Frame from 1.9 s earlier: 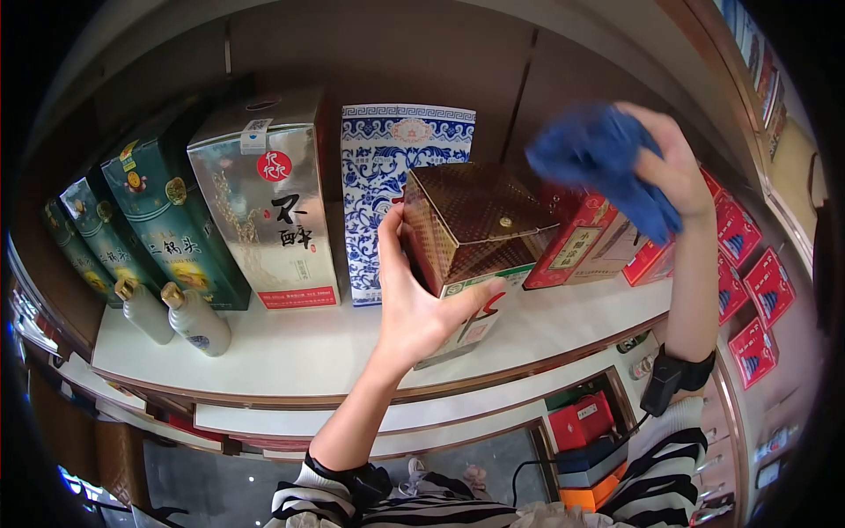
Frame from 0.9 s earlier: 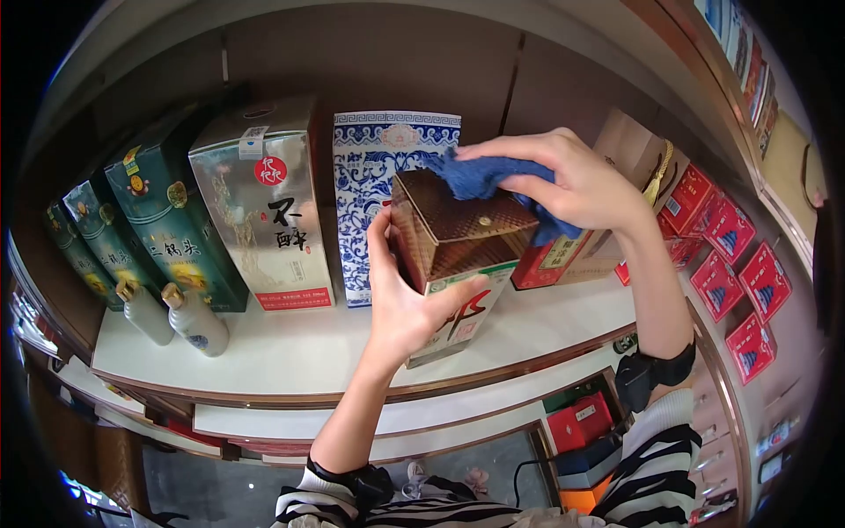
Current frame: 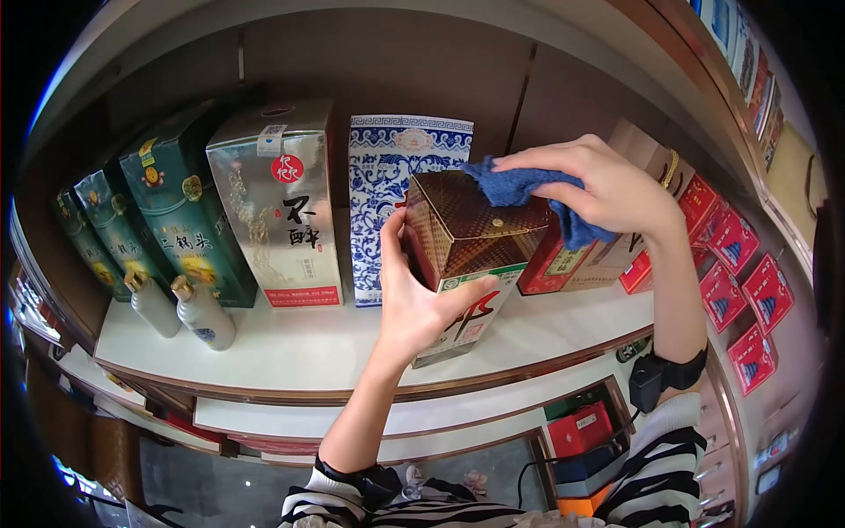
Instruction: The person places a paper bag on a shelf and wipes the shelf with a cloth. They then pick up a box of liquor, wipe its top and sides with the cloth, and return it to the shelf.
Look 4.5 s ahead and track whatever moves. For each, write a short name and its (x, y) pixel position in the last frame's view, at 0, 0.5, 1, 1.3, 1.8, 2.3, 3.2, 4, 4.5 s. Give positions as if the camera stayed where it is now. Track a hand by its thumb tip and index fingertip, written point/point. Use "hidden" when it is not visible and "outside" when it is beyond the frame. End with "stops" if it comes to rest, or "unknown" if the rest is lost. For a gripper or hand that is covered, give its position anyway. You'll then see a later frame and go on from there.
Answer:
brown and gold liquor box with white label: (471, 264) (468, 265) (464, 271) (468, 268) (465, 269) (469, 265) (478, 275) (482, 282) (480, 282)
blue cleaning cloth: (541, 193) (488, 186) (487, 225) (557, 184) (533, 231) (491, 188) (556, 331) (573, 299) (565, 310)
left hand: (491, 280)/(411, 211) (491, 281)/(413, 207) (492, 285)/(421, 211) (488, 281)/(414, 208) (487, 283)/(410, 212) (491, 280)/(415, 211) (483, 278)/(390, 230) (424, 217)/(403, 139) (426, 184)/(455, 200)
right hand: (542, 191)/(504, 167) (486, 184)/(461, 160) (489, 224)/(449, 204) (557, 186)/(506, 153) (538, 236)/(494, 211) (495, 188)/(453, 168) (583, 316)/(559, 300) (575, 309)/(592, 273) (562, 330)/(582, 286)

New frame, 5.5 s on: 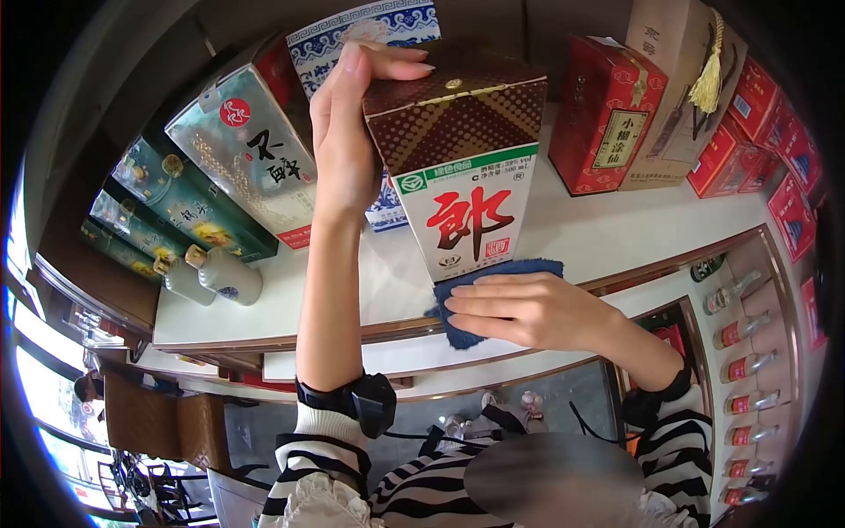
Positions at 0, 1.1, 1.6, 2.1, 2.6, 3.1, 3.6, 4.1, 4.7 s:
brown and gold liquor box with white label: (459, 172) (459, 188) (458, 177) (458, 174) (459, 180) (461, 176) (458, 171) (457, 153) (462, 169)
blue cleaning cloth: (486, 298) (459, 188) (470, 303) (513, 270) (481, 171) (461, 315) (459, 257) (444, 198) (466, 307)
left hand: (346, 52)/(418, 70) (345, 52)/(412, 64) (345, 54)/(414, 64) (342, 56)/(411, 66) (342, 55)/(408, 61) (327, 57)/(395, 59) (342, 56)/(411, 68) (347, 53)/(418, 72) (351, 53)/(417, 67)
right hand: (485, 321)/(460, 316) (446, 237)/(421, 220) (489, 311)/(449, 308) (514, 289)/(481, 283) (480, 215)/(450, 201) (481, 327)/(444, 316) (447, 283)/(419, 280) (436, 259)/(406, 237) (494, 316)/(451, 309)

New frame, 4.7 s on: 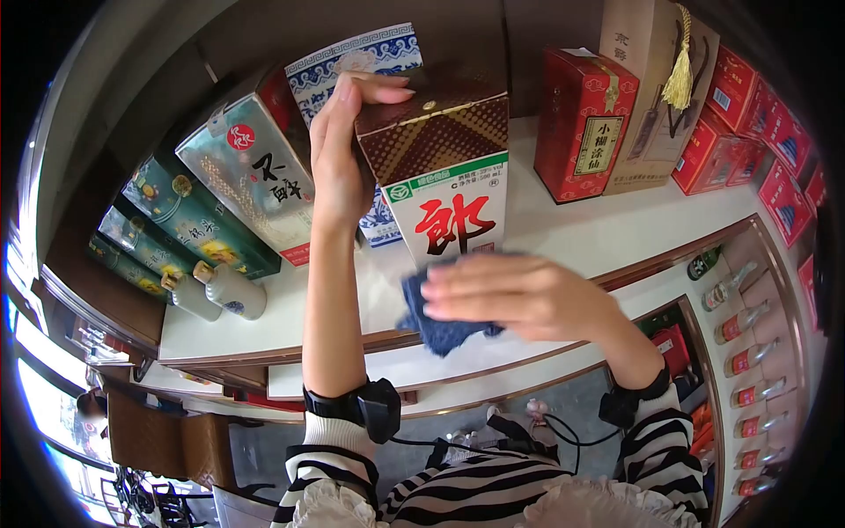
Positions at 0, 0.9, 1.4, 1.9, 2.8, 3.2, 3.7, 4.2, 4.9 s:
blue cleaning cloth: (454, 306) (498, 178) (478, 292) (456, 201) (463, 252) (461, 307) (448, 283) (521, 374) (595, 320)
left hand: (342, 85)/(400, 94) (344, 87)/(395, 100) (340, 88)/(390, 98) (341, 84)/(389, 93) (351, 83)/(402, 94) (347, 83)/(399, 91) (339, 85)/(392, 86) (318, 99)/(399, 93) (456, 252)/(365, 192)
right hand: (481, 315)/(440, 308) (542, 215)/(505, 178) (483, 312)/(455, 305) (451, 251)/(418, 229) (467, 273)/(437, 259) (486, 315)/(444, 311) (448, 300)/(414, 290) (542, 388)/(524, 357) (604, 325)/(608, 293)

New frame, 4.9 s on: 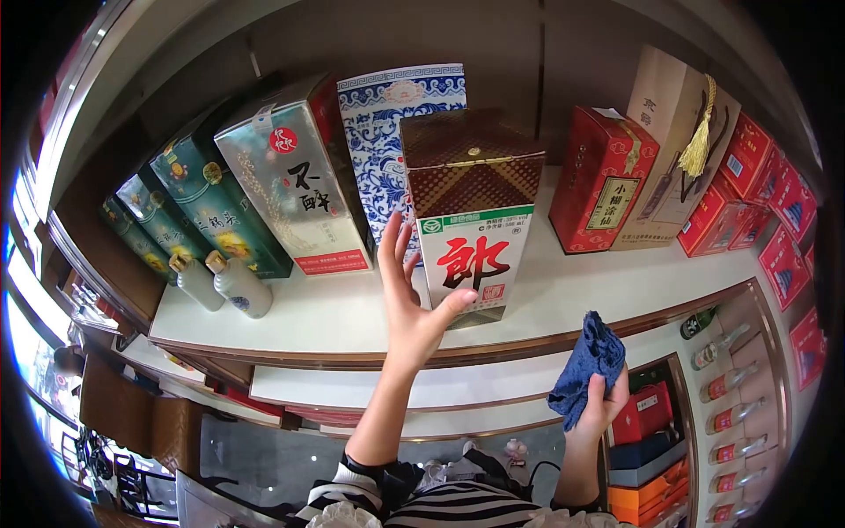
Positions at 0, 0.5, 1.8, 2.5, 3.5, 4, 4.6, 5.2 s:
brown and gold liquor box with white label: (473, 224) (472, 219) (503, 212) (484, 226) (486, 234) (482, 236) (478, 259) (483, 246)
blue cleaning cloth: (588, 367) (578, 357) (582, 360) (561, 360) (492, 340) (505, 283) (466, 215) (451, 257)
left hand: (472, 288)/(394, 217) (451, 287)/(418, 236) (490, 255)/(455, 138) (438, 249)/(433, 128) (416, 167)/(456, 150) (412, 164)/(452, 144) (405, 162)/(453, 148) (419, 174)/(460, 149)
right hand: (596, 372)/(603, 343) (585, 362)/(592, 333) (589, 364)/(598, 335) (568, 372)/(579, 334) (485, 358)/(466, 343) (492, 305)/(474, 285) (462, 259)/(429, 226) (462, 308)/(427, 276)

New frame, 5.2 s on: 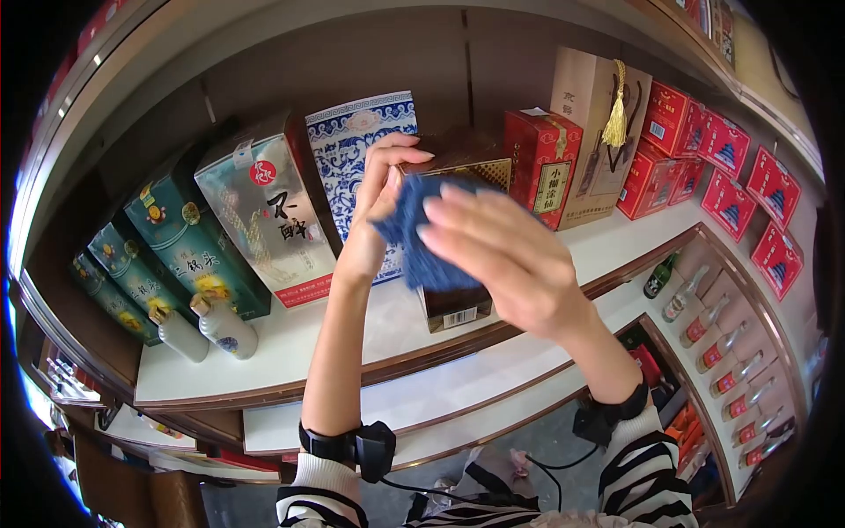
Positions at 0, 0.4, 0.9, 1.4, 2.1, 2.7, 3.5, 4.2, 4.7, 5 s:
blue cleaning cloth: (441, 232) (455, 322) (455, 244) (476, 240) (470, 270) (470, 315) (474, 263) (476, 247) (466, 335) (464, 211)
right hand: (456, 274)/(428, 248) (455, 342)/(430, 330) (450, 264)/(425, 249) (497, 270)/(470, 247) (492, 292)/(469, 278) (500, 315)/(469, 309) (497, 281)/(468, 269) (497, 271)/(471, 254) (484, 337)/(455, 326) (489, 235)/(466, 214)

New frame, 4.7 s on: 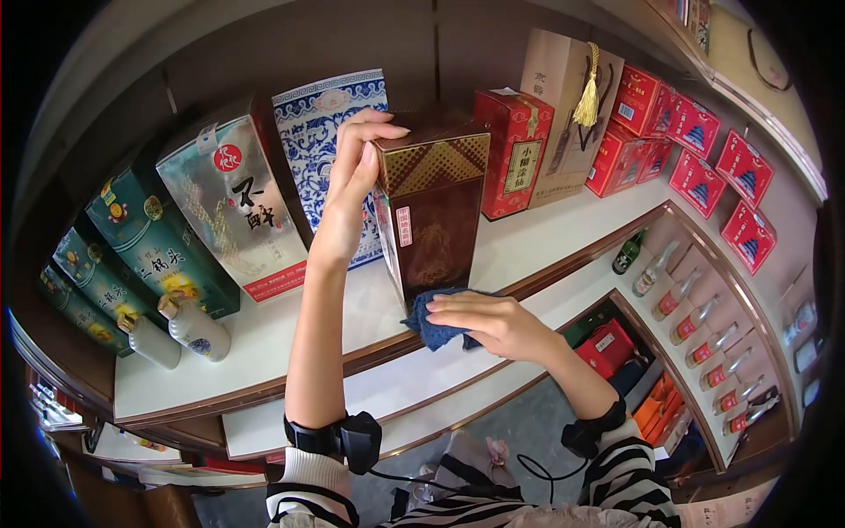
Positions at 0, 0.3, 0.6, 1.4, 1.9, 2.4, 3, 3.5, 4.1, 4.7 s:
brown and gold liquor box with white label: (432, 209) (430, 221) (427, 218) (432, 222) (428, 226) (431, 227) (434, 230) (436, 217) (426, 209) (430, 220)
blue cleaning cloth: (446, 317) (445, 187) (451, 283) (444, 316) (435, 235) (449, 239) (432, 327) (439, 308) (462, 252) (472, 217)
left hand: (369, 147)/(399, 133) (368, 146)/(399, 132) (367, 145)/(397, 131) (367, 144)/(400, 131) (365, 144)/(387, 125) (368, 142)/(399, 130) (369, 142)/(399, 128) (365, 149)/(384, 129) (353, 152)/(371, 130) (348, 147)/(376, 132)
right hand: (465, 318)/(436, 308) (471, 210)/(448, 189) (459, 294)/(434, 285) (452, 322)/(422, 316) (443, 249)/(409, 244) (474, 252)/(442, 239) (450, 322)/(420, 316) (437, 324)/(409, 318) (455, 275)/(431, 265) (465, 248)/(447, 228)

